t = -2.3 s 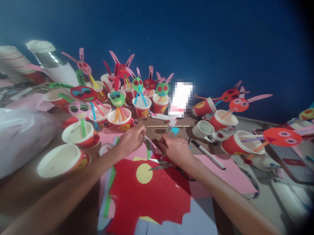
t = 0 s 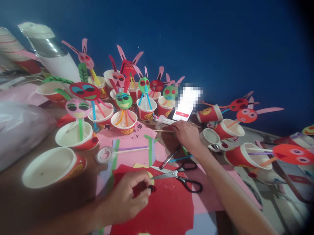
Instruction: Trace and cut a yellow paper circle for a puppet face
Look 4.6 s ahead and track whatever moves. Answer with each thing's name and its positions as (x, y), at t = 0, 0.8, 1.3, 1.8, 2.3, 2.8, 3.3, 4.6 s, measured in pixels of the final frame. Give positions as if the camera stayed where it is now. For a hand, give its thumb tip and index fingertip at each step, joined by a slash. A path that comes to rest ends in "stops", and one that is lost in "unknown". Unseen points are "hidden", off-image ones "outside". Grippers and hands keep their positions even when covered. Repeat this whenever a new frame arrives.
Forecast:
black-handled scissors: (176, 174) (176, 174) (176, 174) (176, 174) (176, 174) (174, 173) (173, 168) (179, 170)
small red paper circle with black centre: (152, 189) (135, 165) (146, 172) (147, 167) (149, 170) hidden hidden (147, 177)
small black paper circle: hidden hidden (163, 153) (154, 169) hidden hidden hidden hidden
left hand: (146, 191)/(149, 194) (133, 165)/(133, 170) (144, 170)/(142, 177) (146, 166)/(142, 173) (149, 176)/(144, 177) (146, 192)/(151, 201) (143, 187)/(148, 192) (144, 177)/(144, 189)
right hand: (174, 126)/(172, 127) (166, 126)/(168, 126) (168, 150)/(166, 155) (158, 165)/(156, 173) (153, 169)/(153, 173) (159, 182)/(157, 170) (171, 170)/(169, 167) (154, 179)/(152, 178)

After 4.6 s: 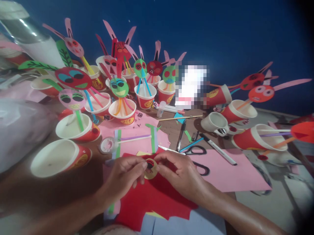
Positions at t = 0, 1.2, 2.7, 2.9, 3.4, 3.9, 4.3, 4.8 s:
small red paper circle with black centre: (150, 164) hidden hidden hidden hidden hidden (138, 161) (138, 158)
yellow paper circle: (150, 170) (150, 169) (151, 168) (150, 169) (150, 169) (148, 170) (145, 174) (145, 174)
left hand: (146, 163)/(147, 175) (150, 196)/(150, 179) (146, 179)/(150, 180) (146, 180)/(151, 178) (146, 179)/(150, 179) (145, 172)/(150, 181) (136, 160)/(139, 166) (137, 155)/(139, 162)
right hand: (156, 165)/(154, 165) (164, 173)/(165, 178) (159, 187)/(155, 180) (163, 163)/(160, 167) (166, 165)/(165, 168) (158, 167)/(156, 170) (144, 169)/(140, 172) (164, 115)/(171, 101)

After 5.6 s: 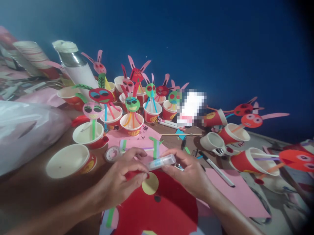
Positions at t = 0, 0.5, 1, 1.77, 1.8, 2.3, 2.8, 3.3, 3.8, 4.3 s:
glue stick: (162, 161) (155, 173) (143, 165) (147, 158) (147, 158) (144, 162) (145, 163) (147, 165) stops
clear glue stick cap: (170, 159) (161, 171) (173, 149) (168, 139) stops
small red paper circle with black centre: (147, 175) hidden hidden (151, 176) (152, 176) (150, 178) (151, 181) stops
left hand: (145, 174)/(151, 179) (151, 189)/(156, 198) (148, 178)/(150, 184) (149, 171)/(151, 176) (150, 172)/(153, 177) (148, 176)/(153, 182) (148, 176)/(153, 182) (149, 180)/(155, 183) (151, 182)/(157, 188) (149, 179)/(155, 185)
right hand: (163, 167)/(162, 161) (157, 175)/(157, 174) (170, 151)/(171, 148) (148, 174)/(150, 170) (149, 173)/(151, 170) (154, 169)/(154, 184) (156, 168)/(154, 187) (158, 165)/(158, 187) (160, 161)/(159, 190) (161, 160)/(157, 189)

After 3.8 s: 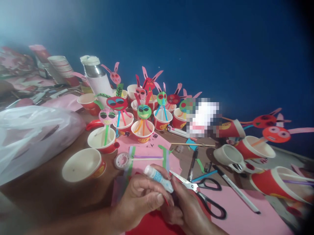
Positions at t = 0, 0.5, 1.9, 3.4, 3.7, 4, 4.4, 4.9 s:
glue stick: (158, 178) (160, 178) (155, 169) (175, 174) stops
small red paper circle with black centre: (166, 200) (165, 198) (163, 188) (157, 165) (158, 167) (159, 168) (160, 165) (161, 167)
left hand: (164, 196)/(171, 205) (162, 192)/(169, 200) (163, 185)/(165, 194) (156, 171)/(162, 161) (157, 174)/(166, 166) (157, 173)/(164, 166) (158, 174)/(162, 163) (160, 175)/(164, 167)
right hand: (172, 173)/(171, 206) (173, 172)/(169, 205) (166, 173)/(161, 195) (176, 179)/(172, 166) (175, 182)/(172, 168) (175, 181)/(172, 169) (173, 180)/(171, 168) (176, 178)/(174, 168)

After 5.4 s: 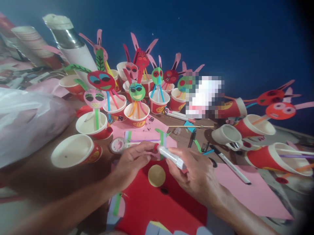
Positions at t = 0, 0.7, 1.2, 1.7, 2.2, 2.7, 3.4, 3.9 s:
glue stick: (171, 157) (173, 153) (175, 155) (168, 159) (168, 158) (170, 156) (183, 133) (173, 142)
left hand: (153, 156)/(157, 147) (156, 158)/(161, 149) (152, 151)/(158, 145) (155, 156)/(162, 147) (154, 154)/(160, 145) (155, 156)/(160, 146) (147, 152)/(154, 145) (142, 141)/(157, 145)
right hand: (170, 160)/(167, 151) (174, 156)/(171, 149) (175, 159)/(173, 150) (168, 161)/(165, 152) (167, 160)/(165, 152) (169, 159)/(166, 150) (187, 147)/(183, 134) (170, 155)/(166, 151)

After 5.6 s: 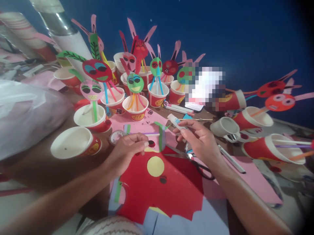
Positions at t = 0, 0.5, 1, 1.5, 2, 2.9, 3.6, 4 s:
glue stick: (176, 123) (183, 120) (173, 136) (181, 135) stops
small red paper circle with black centre: (151, 144) (149, 138) (148, 137) (151, 138) (156, 143) (157, 151) (156, 150) (157, 156)
left hand: (148, 142)/(147, 145) (147, 138)/(145, 141) (145, 137)/(143, 140) (148, 139)/(148, 141) (154, 146)/(153, 149) (154, 148)/(153, 152) (154, 147)/(153, 151) (145, 161)/(149, 165)
right hand: (182, 129)/(180, 126) (185, 125)/(184, 119) (182, 134)/(177, 130) (166, 141)/(164, 143) (159, 147)/(160, 148) (163, 150)/(164, 154) (162, 149)/(164, 154) (163, 155)/(164, 161)

